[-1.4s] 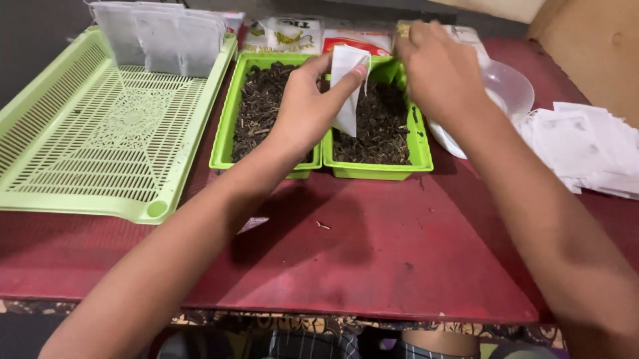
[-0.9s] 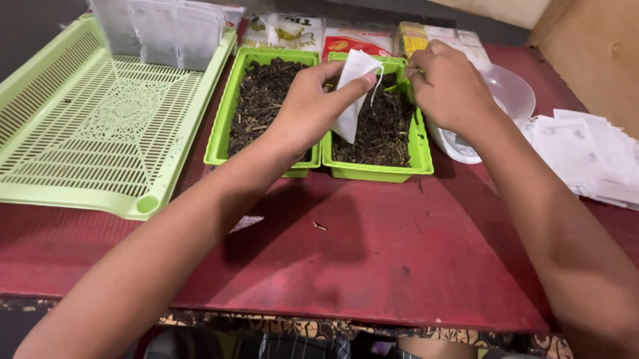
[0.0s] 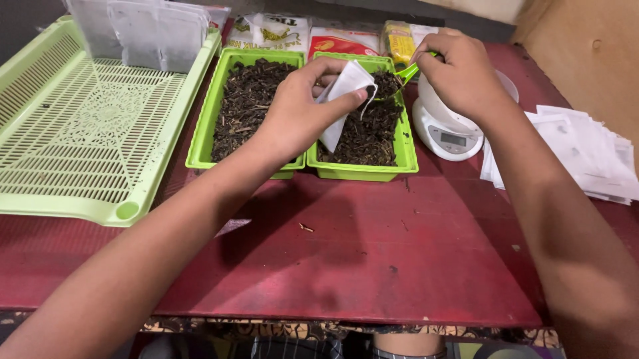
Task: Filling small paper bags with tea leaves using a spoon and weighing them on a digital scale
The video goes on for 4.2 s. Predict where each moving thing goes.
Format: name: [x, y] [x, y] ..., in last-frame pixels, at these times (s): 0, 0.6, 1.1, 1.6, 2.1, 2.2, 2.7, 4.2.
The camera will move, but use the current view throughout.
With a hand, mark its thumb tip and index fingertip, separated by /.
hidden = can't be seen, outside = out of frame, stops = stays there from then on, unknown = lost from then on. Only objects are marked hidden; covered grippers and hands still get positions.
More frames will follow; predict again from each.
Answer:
white paper tea bag with drawstring: [343, 103] [347, 108] [348, 108] [353, 112] [359, 112] [359, 111] [356, 105] [351, 110]
green plastic spoon: [404, 76] [416, 64] [413, 67] [406, 67] [402, 61] [400, 60] [393, 54] hidden
left hand: [363, 96]/[358, 74] [369, 113]/[359, 85] [371, 114]/[359, 82] [370, 120]/[359, 77] [368, 103]/[357, 78] [366, 99]/[355, 77] [361, 97]/[357, 72] [351, 86]/[356, 83]
right hand: [423, 58]/[415, 62] [442, 42]/[431, 52] [433, 42]/[420, 51] [424, 47]/[411, 52] [418, 41]/[415, 49] [416, 41]/[413, 49] [408, 40]/[401, 44] unknown

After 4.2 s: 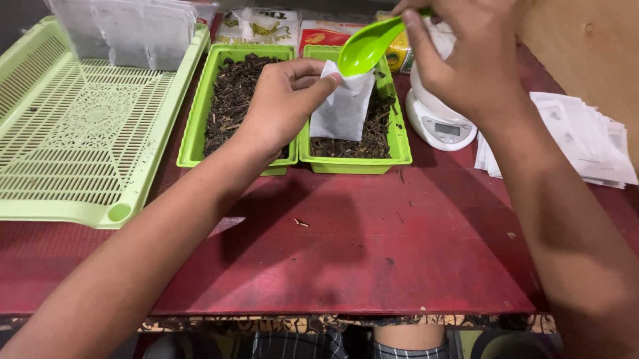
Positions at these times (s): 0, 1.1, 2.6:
white paper tea bag with drawstring: [341, 103] [357, 96] [347, 94]
left hand: [340, 78]/[345, 74] [347, 65]/[345, 74] [341, 58]/[340, 67]

